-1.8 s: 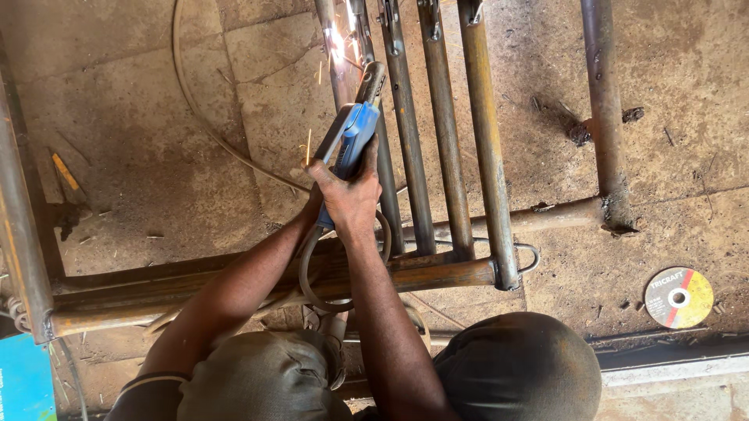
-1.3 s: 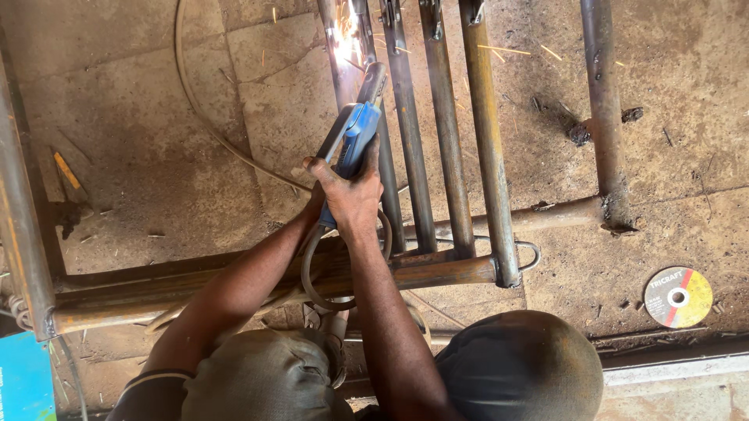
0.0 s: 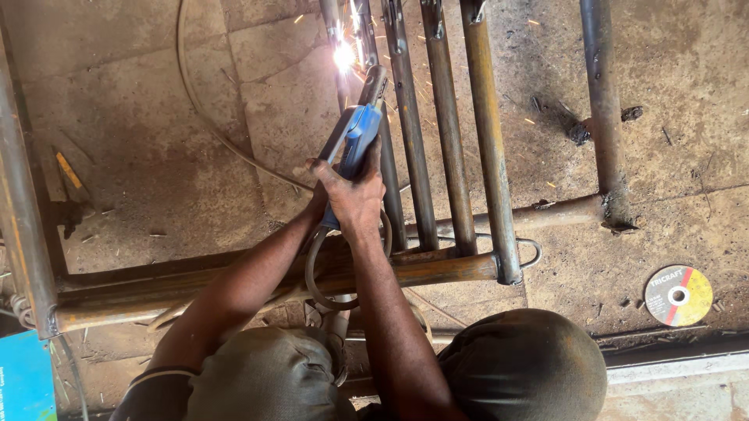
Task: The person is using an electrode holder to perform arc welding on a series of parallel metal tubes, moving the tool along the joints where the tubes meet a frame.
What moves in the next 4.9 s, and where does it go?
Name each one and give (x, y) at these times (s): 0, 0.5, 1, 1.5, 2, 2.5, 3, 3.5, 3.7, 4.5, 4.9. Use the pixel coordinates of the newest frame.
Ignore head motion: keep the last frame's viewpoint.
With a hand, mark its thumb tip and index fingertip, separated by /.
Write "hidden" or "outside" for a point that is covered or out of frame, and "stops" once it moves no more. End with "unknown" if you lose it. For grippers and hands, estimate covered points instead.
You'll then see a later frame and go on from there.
blue electrode holder: (357, 138) (356, 139) (355, 140) (356, 142) (354, 142) (354, 143) (353, 144) (362, 140) (378, 137) (384, 120) (382, 121)
left hand: (339, 160)/(363, 172) (342, 163)/(362, 173) (352, 169)/(362, 172) (355, 174)/(363, 173) (354, 176)/(365, 175) (358, 177)/(364, 177) (356, 177)/(363, 175) (353, 171)/(364, 171) stops
right hand: (310, 164)/(372, 132) (311, 167)/(372, 134) (309, 170)/(374, 137) (309, 170)/(374, 140) (307, 171)/(372, 139) (308, 171)/(376, 141) (306, 172)/(376, 142) (314, 172)/(376, 138) (326, 165)/(393, 135) (334, 150)/(384, 129) (326, 150)/(396, 120)

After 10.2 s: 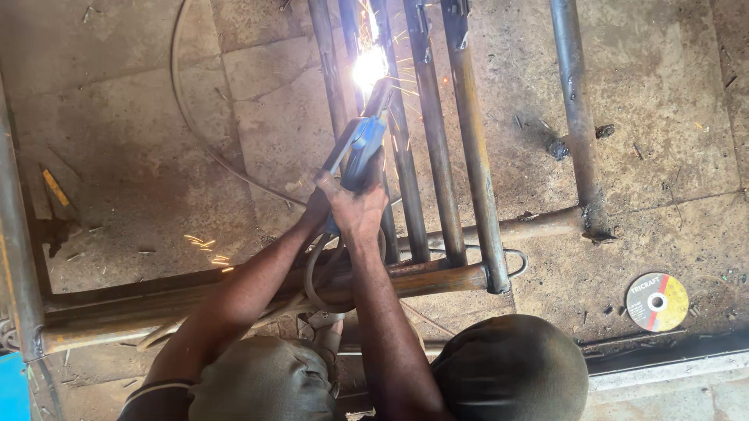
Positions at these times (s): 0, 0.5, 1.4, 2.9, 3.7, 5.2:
blue electrode holder: (363, 150) (362, 151) (365, 156) (388, 150) (392, 131) (386, 125)
left hand: (351, 187)/(355, 183) (354, 189)/(354, 181) (353, 185)/(354, 189) (360, 185)/(335, 186) (356, 197)/(341, 195) (357, 201)/(341, 202)
right hand: (312, 173)/(364, 140) (315, 175)/(369, 141) (317, 180)/(373, 146) (356, 166)/(377, 153) (348, 148)/(391, 128) (342, 150)/(394, 120)

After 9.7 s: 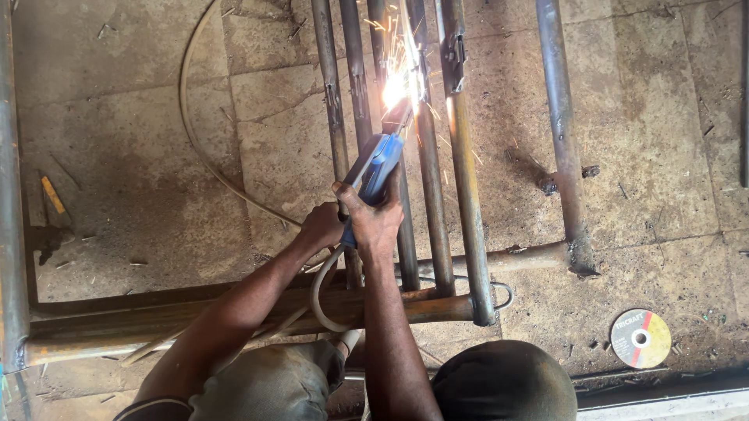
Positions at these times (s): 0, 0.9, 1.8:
blue electrode holder: (378, 167) (377, 170) (436, 193)
right hand: (338, 187)/(390, 162) (335, 190)/(385, 165) (436, 225)/(420, 189)

